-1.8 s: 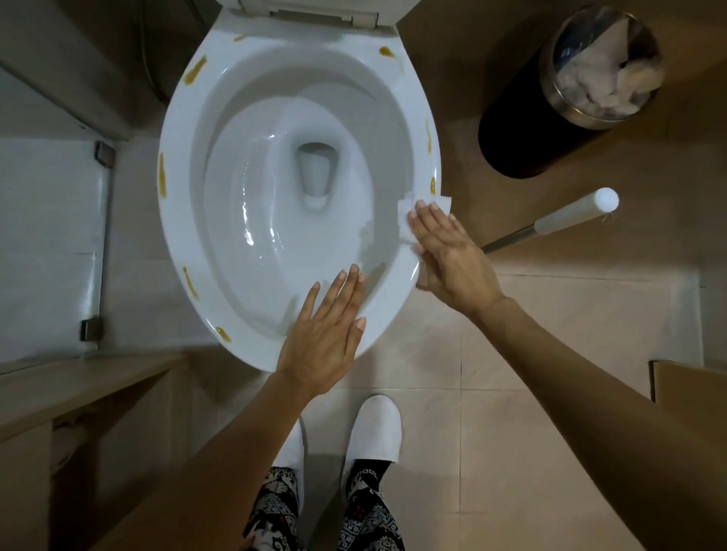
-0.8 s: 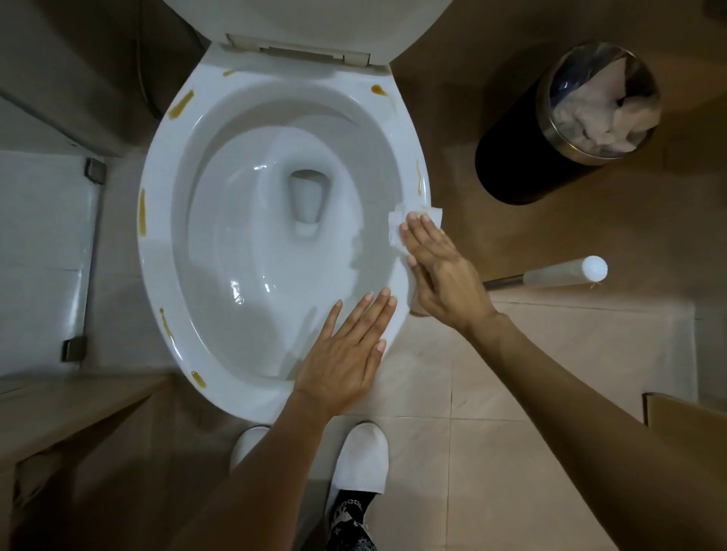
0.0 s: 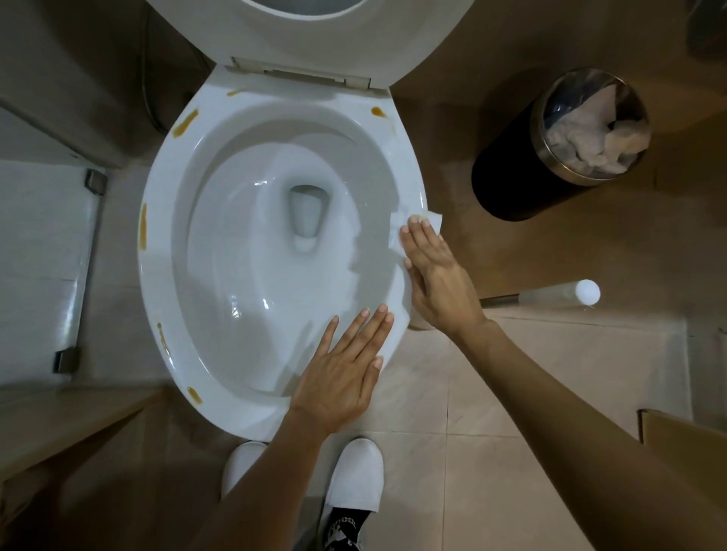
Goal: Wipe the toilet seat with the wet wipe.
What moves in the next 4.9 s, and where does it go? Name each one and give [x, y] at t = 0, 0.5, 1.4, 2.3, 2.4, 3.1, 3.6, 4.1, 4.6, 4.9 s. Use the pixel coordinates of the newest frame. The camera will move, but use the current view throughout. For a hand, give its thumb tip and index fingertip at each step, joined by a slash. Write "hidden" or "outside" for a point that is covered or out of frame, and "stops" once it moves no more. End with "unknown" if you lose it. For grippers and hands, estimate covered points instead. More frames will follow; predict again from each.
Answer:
white wet wipe: [415, 228] [410, 193] [404, 177] [390, 143] [388, 142] [381, 133] [366, 121] [367, 121] [344, 118] [314, 118]
right hand: [407, 260]/[404, 229] [398, 222]/[400, 189] [401, 209]/[399, 172] [379, 169]/[384, 138] [375, 160]/[385, 128] [401, 156]/[384, 114] [389, 145]/[368, 102] [390, 144]/[370, 103] [370, 142]/[346, 106] [352, 130]/[309, 100]

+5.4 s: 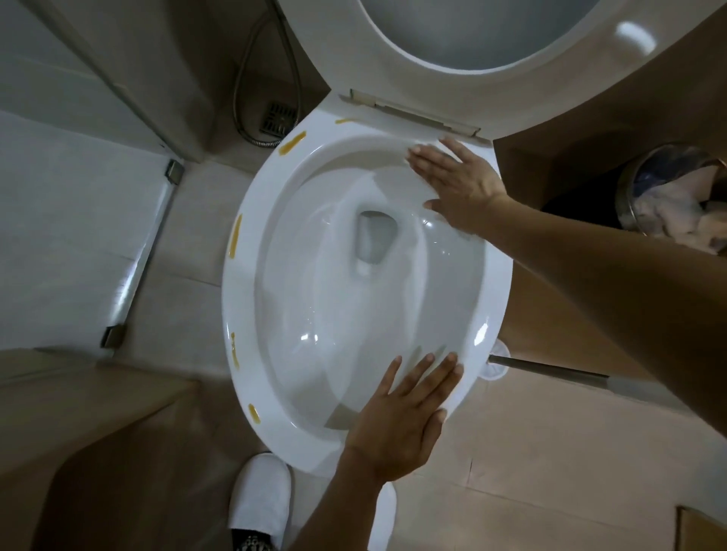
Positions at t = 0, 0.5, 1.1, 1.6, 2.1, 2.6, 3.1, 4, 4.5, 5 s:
white wet wipe: [432, 162] [421, 158] [434, 162] [481, 222] [482, 236] [476, 218] [469, 211] [485, 252] [478, 298] [473, 304]
left hand: [440, 406]/[453, 364] [441, 405]/[453, 364] [442, 407]/[454, 362] [441, 406]/[454, 363] [443, 405]/[455, 363] [442, 404]/[455, 363] [445, 406]/[455, 363] [441, 407]/[453, 364] [392, 442]/[397, 395] [345, 456]/[346, 404]
right hand: [418, 199]/[404, 153] [412, 203]/[400, 150] [426, 210]/[415, 158] [468, 249]/[470, 235] [474, 254]/[471, 247] [473, 238]/[464, 228] [472, 223]/[452, 204] [478, 267]/[470, 253] [466, 309]/[464, 297] [467, 316]/[465, 306]

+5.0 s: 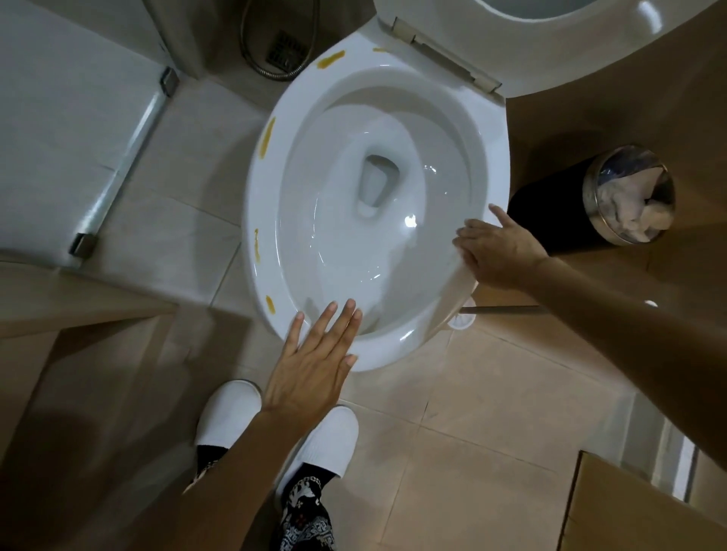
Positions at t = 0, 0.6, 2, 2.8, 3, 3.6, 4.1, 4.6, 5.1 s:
white wet wipe: [469, 242] [455, 278] [417, 319] [373, 339] [365, 341] [346, 348] [346, 352] [335, 340] [271, 300]
left hand: [350, 352]/[354, 311] [352, 352]/[354, 310] [351, 351]/[352, 308] [314, 382]/[314, 335] [313, 381]/[315, 335] [307, 380]/[313, 332] [357, 371]/[356, 323] [385, 359]/[370, 317] [327, 317]/[305, 273]
right hand: [465, 250]/[460, 246] [444, 282]/[440, 272] [418, 314]/[403, 304] [380, 354]/[367, 334] [370, 352]/[361, 334] [356, 373]/[359, 335] [436, 294]/[456, 269] [450, 233]/[484, 209] [449, 234]/[481, 208]

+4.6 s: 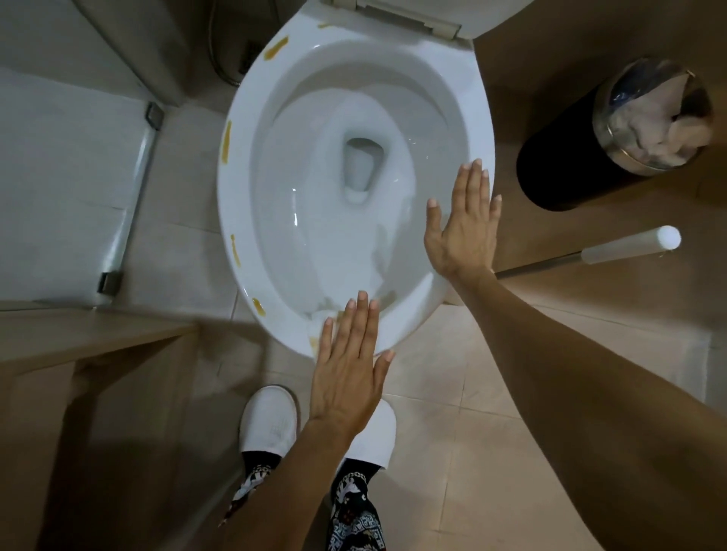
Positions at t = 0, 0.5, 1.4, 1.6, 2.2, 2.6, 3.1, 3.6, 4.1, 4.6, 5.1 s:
white wet wipe: [331, 332] [256, 302] [225, 230] [233, 232] [230, 199] [233, 193] [237, 205] [242, 119] [241, 171] [247, 118] [244, 120]
left hand: [384, 342]/[365, 303] [315, 309]/[288, 270] [284, 245]/[253, 207] [267, 267]/[240, 232] [275, 231]/[238, 198] [279, 227]/[243, 193] [275, 247]/[245, 205] [265, 170]/[249, 119] [261, 230]/[250, 179] [266, 169]/[256, 120] [263, 175]/[252, 124]

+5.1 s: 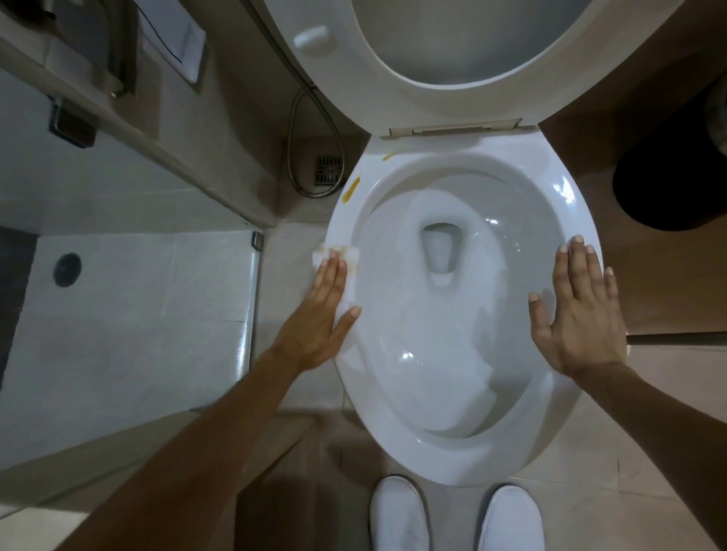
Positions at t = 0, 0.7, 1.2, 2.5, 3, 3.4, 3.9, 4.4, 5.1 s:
white wet wipe: [335, 261] [358, 191] [350, 194] [350, 177] [368, 154] [370, 171] [374, 161] [429, 148] [389, 173]
left hand: [359, 306]/[340, 260] [362, 245]/[361, 193] [364, 237]/[350, 192] [370, 209]/[356, 172] [400, 182]/[385, 147] [413, 190]/[381, 161] [418, 183]/[392, 151] [452, 192]/[450, 149] [395, 225]/[406, 179]

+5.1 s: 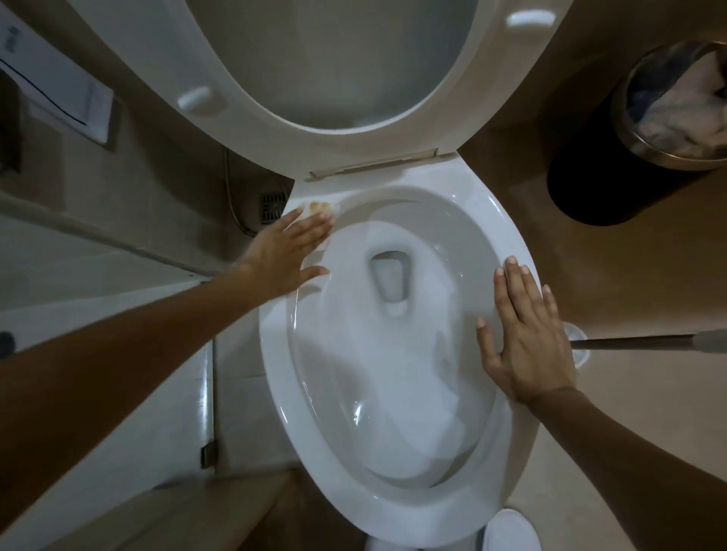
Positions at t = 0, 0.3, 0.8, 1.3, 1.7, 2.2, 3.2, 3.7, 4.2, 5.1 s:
white wet wipe: [317, 216] [352, 198] [362, 184] [327, 225] [298, 258] [287, 289] [291, 359] [300, 379] [329, 439] [382, 484]
left hand: [331, 268]/[337, 219] [348, 251]/[370, 208] [357, 236]/[382, 198] unknown

